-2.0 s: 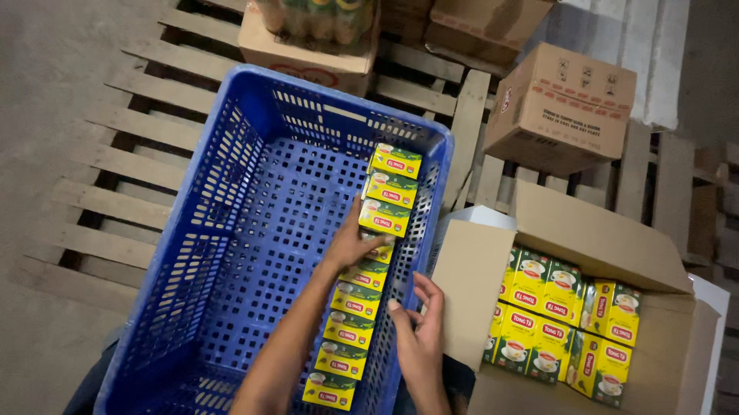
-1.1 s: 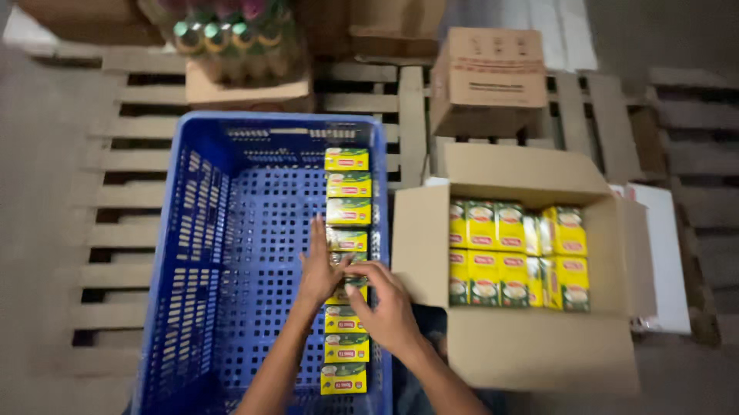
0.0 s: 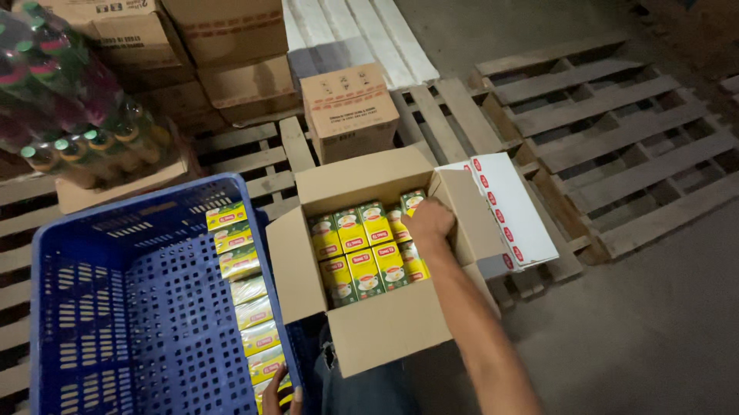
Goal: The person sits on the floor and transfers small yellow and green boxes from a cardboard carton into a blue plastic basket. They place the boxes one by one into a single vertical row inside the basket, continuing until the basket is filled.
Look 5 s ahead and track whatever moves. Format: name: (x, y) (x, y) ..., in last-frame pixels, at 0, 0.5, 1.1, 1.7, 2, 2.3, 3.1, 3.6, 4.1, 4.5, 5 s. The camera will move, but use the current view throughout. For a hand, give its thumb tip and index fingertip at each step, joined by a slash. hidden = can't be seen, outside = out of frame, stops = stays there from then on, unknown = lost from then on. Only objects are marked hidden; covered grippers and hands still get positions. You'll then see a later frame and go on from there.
yellow and green tea box: (415, 204) (407, 202) (400, 197) (230, 325) (213, 337) (235, 309) (239, 288) (234, 288) (247, 288) stops
yellow and green tea box: (434, 246) (434, 246) (434, 246) (434, 246) (434, 246) (434, 246) (434, 246) (434, 246) (434, 246) (434, 246) (429, 229)
left hand: (298, 389)/(280, 365) (291, 387)/(264, 367) (278, 391)/(262, 371) (207, 362)/(203, 341) (201, 347)/(189, 347) (219, 314)/(205, 319) (217, 289)/(218, 288) (242, 297)/(192, 277) (242, 303)/(222, 268) (250, 331)/(207, 306) (260, 366)/(239, 342)
right hand: (399, 217)/(425, 210) (395, 212)/(421, 183) (397, 198)/(409, 171) (241, 334)/(252, 302) (231, 328)/(234, 302) (260, 273)/(266, 257) (262, 267)/(267, 248) (262, 267)/(268, 248) (267, 268)/(270, 248) (255, 278)/(247, 270) (422, 231)/(428, 219)

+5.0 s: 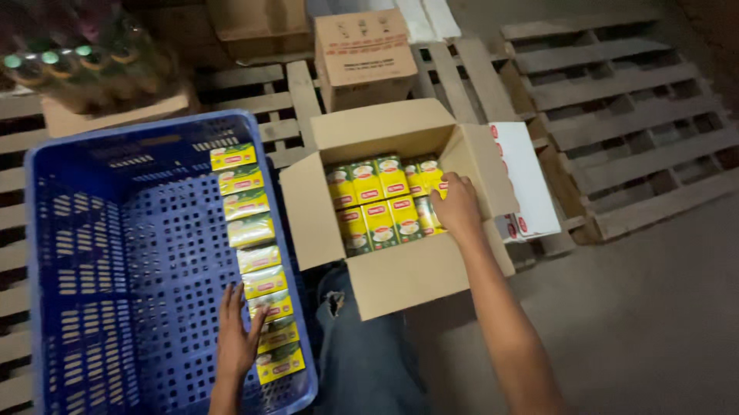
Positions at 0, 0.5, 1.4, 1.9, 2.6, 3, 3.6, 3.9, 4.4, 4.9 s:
yellow and green tea box: (441, 190) (434, 182) (348, 183) (225, 302) (245, 277) (249, 264) (257, 259) stops
left hand: (262, 310)/(242, 286) (269, 313)/(253, 291) (239, 331)/(231, 310) (190, 330)/(184, 308) (227, 275)/(217, 279) (229, 259)/(224, 257) (232, 259)/(221, 256) (259, 282)/(231, 240) (264, 290)/(250, 239) (263, 287)/(251, 239)
right hand: (436, 191)/(442, 179) (420, 199)/(433, 183) (357, 175)/(365, 152) (220, 296)/(215, 270) (260, 218)/(267, 194) (267, 218)/(275, 194) (264, 222)/(272, 197) (264, 223)/(273, 198) (260, 228)/(267, 203) (258, 232)/(264, 209)

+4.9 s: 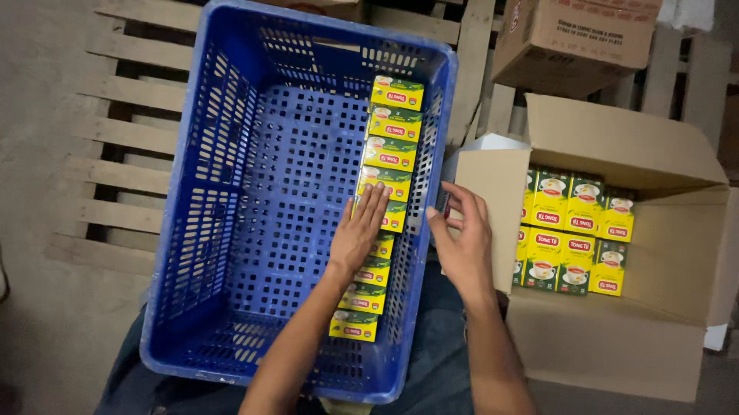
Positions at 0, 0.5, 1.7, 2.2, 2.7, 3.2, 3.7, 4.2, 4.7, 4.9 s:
yellow and green tea box: (584, 204) (584, 204) (596, 198) (625, 201) (622, 218) (363, 259) (334, 256) (368, 248) (381, 249) (381, 250)
left hand: (371, 242)/(388, 192) (396, 252)/(394, 200) (368, 292)/(371, 272) (364, 293)/(364, 273) (372, 309)/(372, 282) (326, 291)/(328, 262) (318, 260)/(307, 242) (368, 246)/(358, 235) (375, 243)/(359, 229) (375, 281)/(358, 216)
right hand: (431, 211)/(445, 185) (446, 265)/(453, 240) (571, 207)/(623, 186) (601, 210)/(645, 182) (642, 221)/(691, 205) (383, 257)/(407, 255) (386, 243)/(407, 210) (443, 221)/(456, 205) (439, 222)/(452, 205) (438, 224)/(453, 205)

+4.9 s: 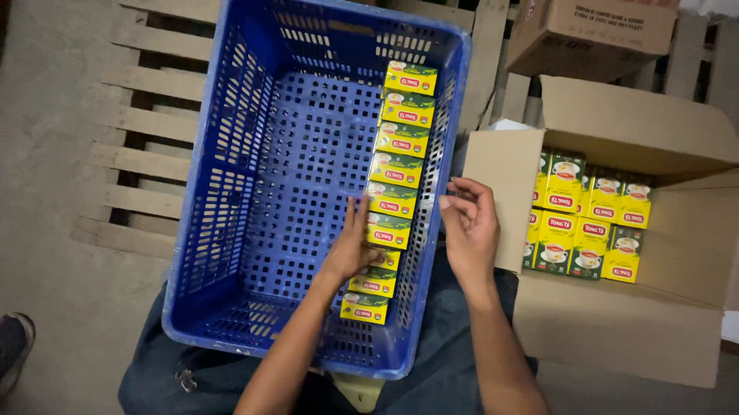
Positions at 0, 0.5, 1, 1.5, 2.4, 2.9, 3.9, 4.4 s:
yellow and green tea box: (589, 248) (589, 248) (589, 248) (589, 248) (589, 248) (589, 248) (599, 238) (651, 225)
left hand: (381, 260)/(365, 196) (372, 246)/(384, 198) (377, 244)/(386, 196) (380, 244)/(386, 197) (366, 235)/(397, 204) (399, 269)/(390, 205) (375, 282)/(367, 250) (367, 279)/(342, 248)
right hand: (443, 200)/(458, 182) (438, 204)/(449, 188) (438, 206)/(445, 189) (438, 206)/(446, 189) (433, 212)/(442, 194) (553, 259)/(549, 249) (573, 246)/(596, 217) (617, 233)/(668, 208)

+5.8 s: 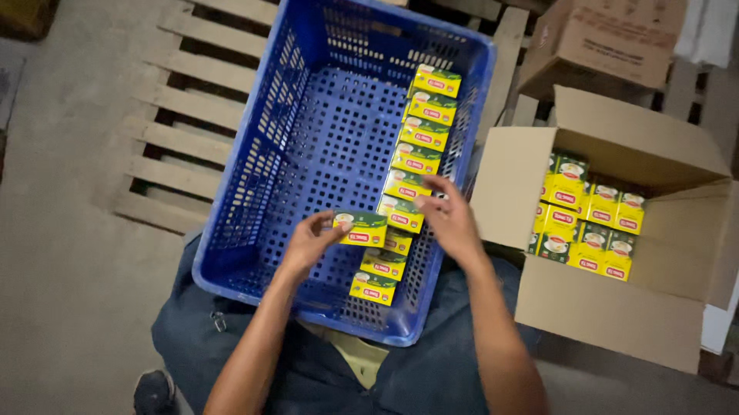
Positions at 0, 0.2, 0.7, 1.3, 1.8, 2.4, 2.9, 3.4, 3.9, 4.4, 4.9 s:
yellow and green tea box: (360, 229) (361, 242) (391, 239) (400, 242) stops
left hand: (352, 225)/(336, 215) (358, 238)/(346, 229) (389, 232)/(382, 230) (386, 262)/(402, 208) (385, 258)/(403, 207) (388, 259)/(402, 211) (382, 267)/(406, 215) (382, 262)/(408, 213) (408, 272)/(425, 219) (356, 240)/(351, 220) (360, 234)/(355, 214)
right hand: (417, 203)/(424, 177) (441, 191)/(448, 172) (449, 189)/(457, 172) (448, 189)/(454, 172) (450, 189)/(451, 171) (450, 189)/(449, 172) (450, 190)/(454, 172) (452, 195)/(456, 177) (563, 219)/(563, 202) (567, 177)/(590, 171) (562, 175)/(599, 176)

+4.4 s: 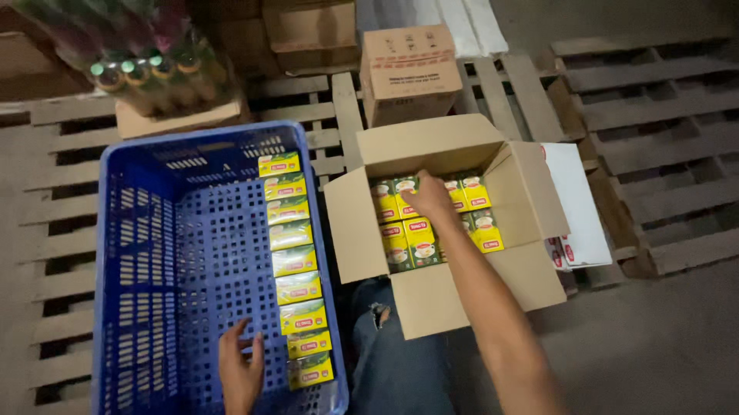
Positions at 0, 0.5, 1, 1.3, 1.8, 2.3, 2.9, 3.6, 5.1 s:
yellow and green tea box: (408, 196) (414, 189) (447, 177) (403, 188) (281, 304) (262, 338) (287, 358) (305, 348) (313, 346)
left hand: (258, 337)/(248, 321) (261, 330)/(249, 313) (258, 329)/(248, 313) (260, 332)/(247, 315) (233, 344)/(227, 323) (254, 340)/(243, 320) (273, 357)/(265, 358) (296, 340)/(286, 342) (312, 369)/(307, 309)
right hand: (402, 194)/(419, 180) (397, 195)/(427, 181) (431, 173)/(457, 167) (414, 186)/(430, 144) (296, 296)/(299, 269) (265, 340)/(269, 312) (295, 293)/(292, 271) (297, 291)/(290, 269) (299, 293)/(297, 270)

